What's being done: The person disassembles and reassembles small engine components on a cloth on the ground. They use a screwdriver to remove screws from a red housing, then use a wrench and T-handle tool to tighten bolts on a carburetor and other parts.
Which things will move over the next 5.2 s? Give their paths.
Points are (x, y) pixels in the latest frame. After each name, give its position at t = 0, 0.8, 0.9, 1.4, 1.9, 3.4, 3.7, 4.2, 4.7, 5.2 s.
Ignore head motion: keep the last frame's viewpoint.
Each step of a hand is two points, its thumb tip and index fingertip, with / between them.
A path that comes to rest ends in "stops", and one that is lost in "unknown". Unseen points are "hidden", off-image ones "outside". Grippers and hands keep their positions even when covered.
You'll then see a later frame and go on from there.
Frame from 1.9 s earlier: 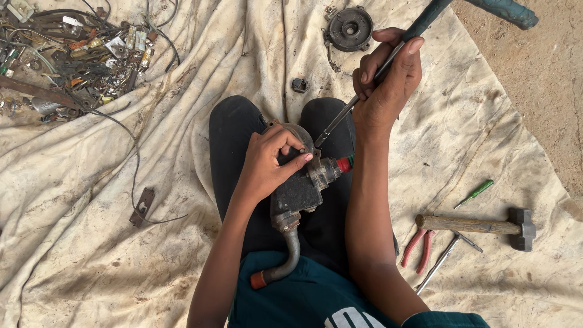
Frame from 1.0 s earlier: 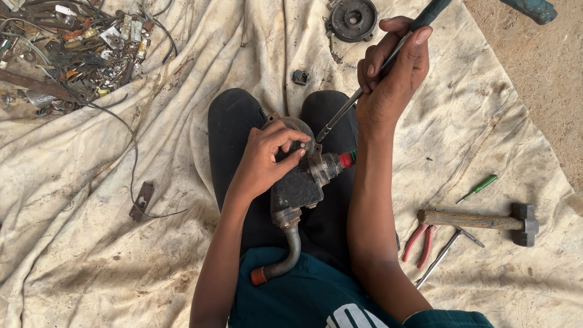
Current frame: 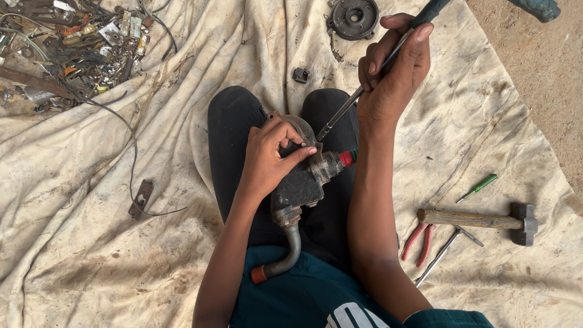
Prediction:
teal T-handle screwdriver: (404, 38) (402, 38) (403, 37) (402, 37) (402, 38) (404, 39) (406, 37) (460, 68) (331, 86) (338, 96)
small metal screw: (303, 144) (303, 144) (303, 143) (305, 145) (302, 143) (283, 83) stops
left hand: (313, 153)/(299, 147) (313, 153)/(299, 144) (311, 155)/(305, 144) (313, 151)/(305, 144) (318, 151)/(295, 143) (241, 91)/(247, 80) (265, 131)/(274, 122) (253, 130)/(291, 103) (240, 131)/(285, 104) (242, 131)/(285, 103)
right hand: (428, 35)/(382, 32) (426, 33)/(381, 32) (426, 34)/(381, 33) (426, 35)/(380, 33) (425, 34)/(380, 33) (428, 36)/(382, 36) (431, 35)/(383, 35) (517, 87)/(436, 54) (358, 102)/(299, 83) (376, 109)/(306, 93)

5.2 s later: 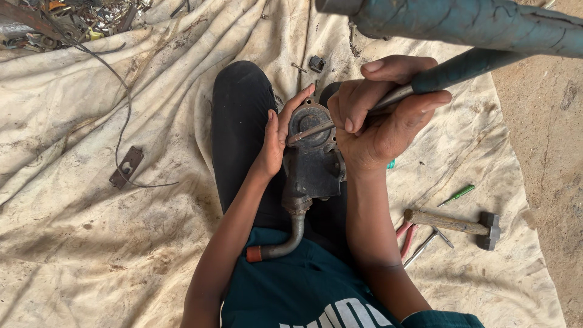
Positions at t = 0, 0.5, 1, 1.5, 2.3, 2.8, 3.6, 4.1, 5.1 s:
teal T-handle screwdriver: (410, 88) (380, 96) (447, 44) (430, 101) (426, 154) (434, 144) (446, 48) (415, 69) (443, 116)
dark metal pump housing with bent pipe: (312, 169) (316, 167) (322, 176) (330, 184) (325, 182) (318, 188) (328, 186) stops
small metal screw: (290, 143) (290, 143) (290, 143) (317, 160) (308, 159) (310, 158) (315, 157) stops
left hand: (268, 109)/(310, 89) (276, 111)/(307, 98) (299, 118)/(330, 104) (305, 134)/(339, 109) (291, 119)/(323, 112) (317, 128)/(305, 122) (299, 120)/(328, 117) (307, 138)/(323, 121) (312, 170)/(323, 154)
right hand: (447, 107)/(374, 80) (453, 121)/(362, 79) outside/(473, 42) (452, 96)/(401, 63) (463, 171)/(465, 121) (331, 103)/(419, 118) outside/(471, 32) outside/(374, 93) outside/(503, 89)

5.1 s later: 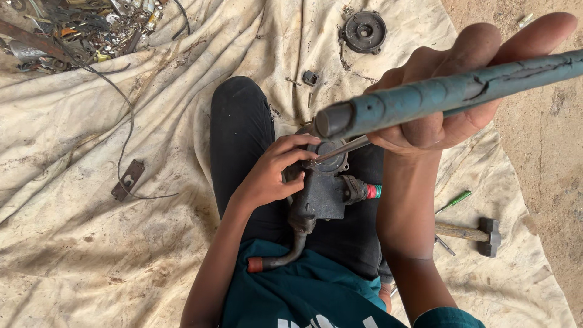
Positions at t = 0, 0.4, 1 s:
teal T-handle screwdriver: (419, 114) (451, 140) (432, 140)
right hand: (561, 39)/(465, 83) (572, 43)/(500, 153) (534, 76)/(466, 147)

